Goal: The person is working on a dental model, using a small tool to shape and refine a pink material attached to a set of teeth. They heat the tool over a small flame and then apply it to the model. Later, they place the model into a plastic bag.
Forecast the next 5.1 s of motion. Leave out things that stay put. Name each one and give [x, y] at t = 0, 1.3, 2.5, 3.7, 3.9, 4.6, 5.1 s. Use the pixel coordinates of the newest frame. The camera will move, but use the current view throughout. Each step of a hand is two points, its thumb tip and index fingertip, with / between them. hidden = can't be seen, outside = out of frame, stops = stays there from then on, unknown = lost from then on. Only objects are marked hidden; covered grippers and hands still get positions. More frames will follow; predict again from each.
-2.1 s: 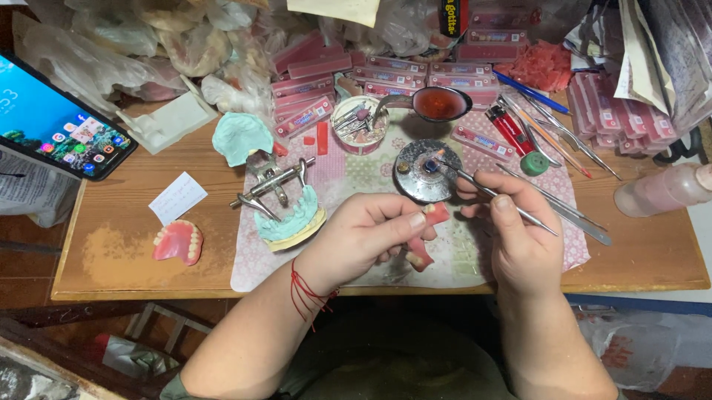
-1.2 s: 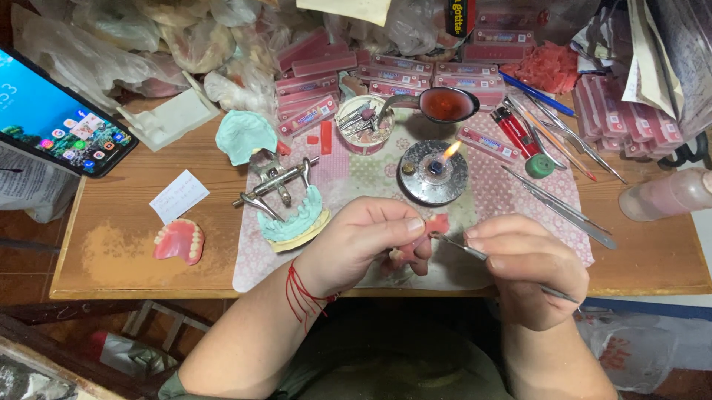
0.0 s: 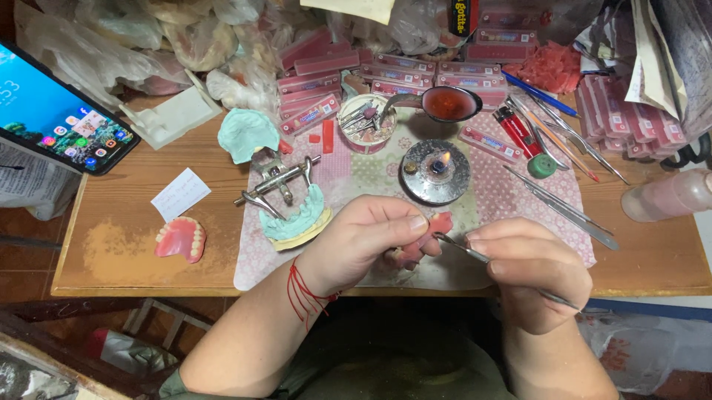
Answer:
metal wax carving tool: [506, 270] [506, 237] [529, 219] [508, 221] [507, 234] [514, 239] [500, 236]
pink partial lower denture: [423, 238] [438, 231] [471, 228] [460, 229] [457, 229] [458, 226] [447, 228]
left hand: [425, 226]/[437, 244] [420, 210]/[430, 207] [449, 237]/[455, 216] [454, 250]/[456, 213] [444, 243]/[445, 208] [441, 238]/[441, 205] [423, 215]/[435, 204]
right hand: [514, 278]/[492, 273] [434, 285]/[472, 267] [506, 233]/[519, 224] [464, 240]/[495, 231] [463, 257]/[494, 244] [459, 267]/[494, 255] [449, 256]/[483, 252]

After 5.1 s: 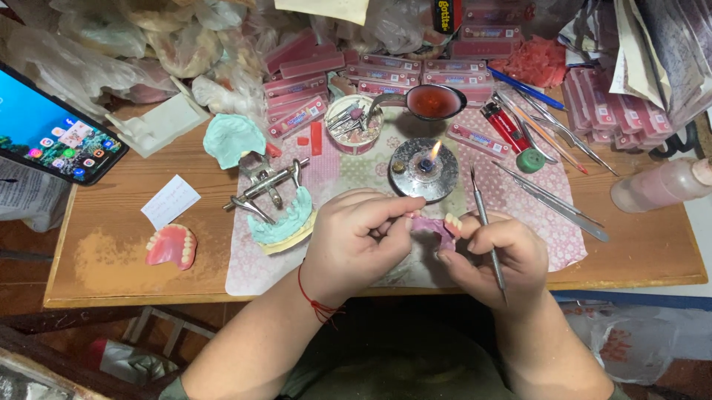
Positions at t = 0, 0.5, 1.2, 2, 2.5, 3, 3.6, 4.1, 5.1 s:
metal wax carving tool: [488, 233] [486, 230] [507, 221] [556, 222] [553, 225] [522, 227] [505, 236] [516, 231] [523, 227]
pink partial lower denture: [435, 227] [433, 227] [455, 219] [505, 194] [501, 194] [468, 205] [461, 221] [466, 214] [467, 208]
left hand: [410, 215]/[421, 203] [389, 213]/[418, 204] [397, 213]/[415, 200] [437, 79]/[432, 78] [434, 86]/[433, 83] [421, 153]/[434, 141] [438, 205]/[432, 206] [428, 196]/[446, 181] [433, 90]/[441, 88]
right hand: [439, 255]/[471, 249] [439, 252]/[469, 249] [460, 250]/[499, 239] [506, 227]/[541, 225] [505, 227]/[539, 224] [472, 237]/[509, 232] [455, 247]/[487, 253] [470, 243]/[504, 240] [478, 242]/[510, 238]

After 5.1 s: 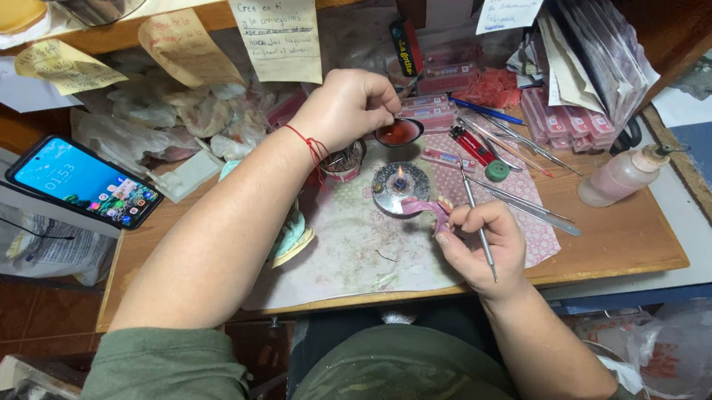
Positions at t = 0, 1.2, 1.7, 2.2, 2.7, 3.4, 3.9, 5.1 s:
metal wax carving tool: [478, 220] [499, 189] [487, 201] [484, 205] [488, 207] [487, 211] [497, 227] [458, 199]
pink partial lower denture: [428, 209] [230, 253] [259, 237] [259, 243] [263, 241] [267, 240] [273, 233] [273, 233]
left hand: [391, 119]/[396, 117] [245, 268]/[237, 257] [263, 254]/[265, 238] [297, 272]/[269, 233] [293, 258]/[272, 236] [299, 253]/[278, 223] [302, 258]/[282, 224] [181, 275]/[153, 261]
right hand: [443, 238]/[469, 231] [505, 223]/[486, 219] [500, 226]/[494, 230] [498, 227]/[492, 229] [498, 224]/[497, 226] [496, 228]/[494, 232] [484, 227]/[492, 220] [518, 221]/[509, 227]

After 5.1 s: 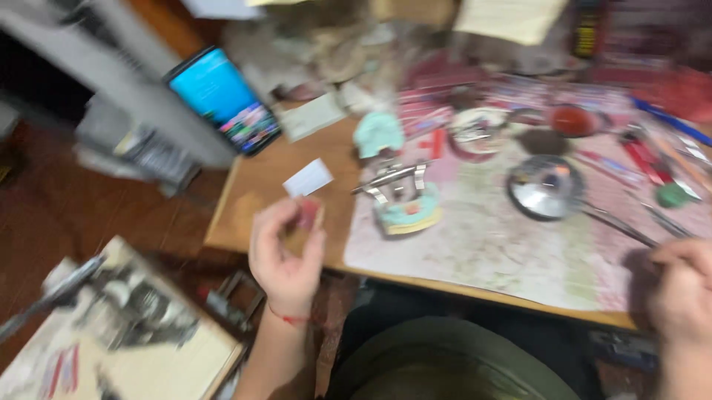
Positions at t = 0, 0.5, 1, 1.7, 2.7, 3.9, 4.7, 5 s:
pink partial lower denture: [409, 208] [409, 208] [409, 208] [409, 208] [409, 208] [408, 223] [211, 273] [310, 268]
pink full upper denture: [307, 211] [300, 219] [300, 204] [379, 132] [415, 179] [402, 210] [199, 256] [296, 258]
metal articulator with teal dental casts: [395, 181] [395, 181] [395, 181] [395, 181] [414, 191] [406, 212] [218, 257] [297, 253]
left hand: [318, 228]/[296, 207] [302, 226]/[287, 205] [300, 210]/[293, 188] [380, 133]/[363, 115] [406, 187]/[406, 151] [414, 262]/[407, 174] [253, 318]/[200, 209] [321, 302]/[292, 217]

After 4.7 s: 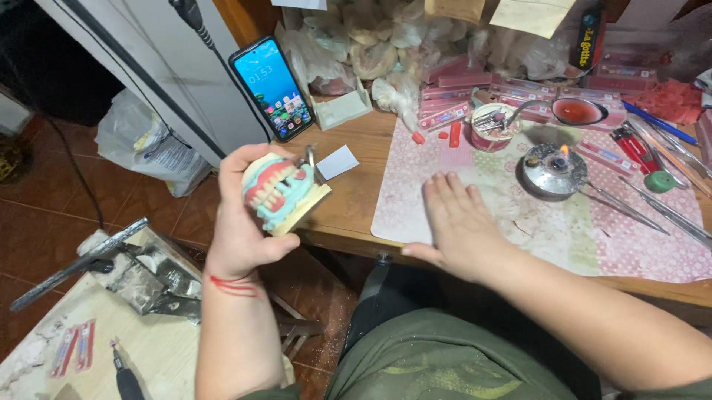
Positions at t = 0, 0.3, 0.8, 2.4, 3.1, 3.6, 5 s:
pink partial lower denture: [275, 202] [356, 205] [430, 199] hidden hidden hidden hidden
pink full upper denture: [268, 186] [349, 197] [443, 194] [434, 202] stops
metal articulator with teal dental casts: [280, 191] [349, 195] [435, 181] stops
translucent plastic bag: hidden hidden hidden hidden [382, 203] outside outside
left hand: [308, 244]/[269, 149] [364, 240]/[347, 159] [430, 227]/[441, 168] [427, 25]/[422, 23] [365, 229]/[347, 245] outside outside
right hand: [400, 250]/[428, 184] [349, 344]/[319, 292] [530, 260]/[532, 256] outside [618, 281]/[604, 277] outside outside

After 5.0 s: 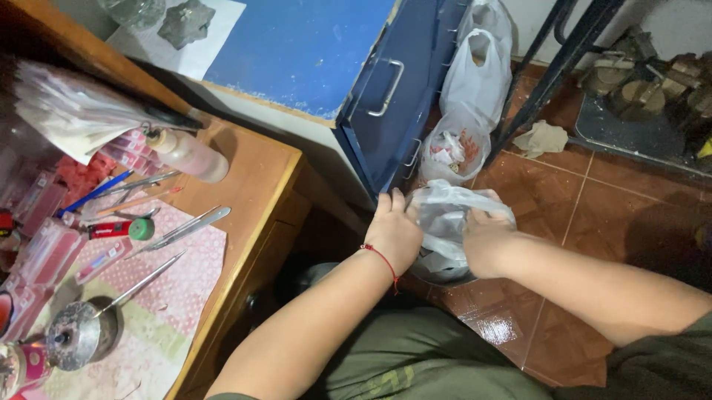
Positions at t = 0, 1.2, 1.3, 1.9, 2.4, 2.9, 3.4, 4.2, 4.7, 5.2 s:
translucent plastic bag: [451, 228] outside outside outside outside outside outside stops
left hand: [413, 234]/[409, 225] outside outside outside outside outside outside outside outside outside
right hand: [478, 251]/[469, 227] outside outside outside outside outside outside outside outside outside

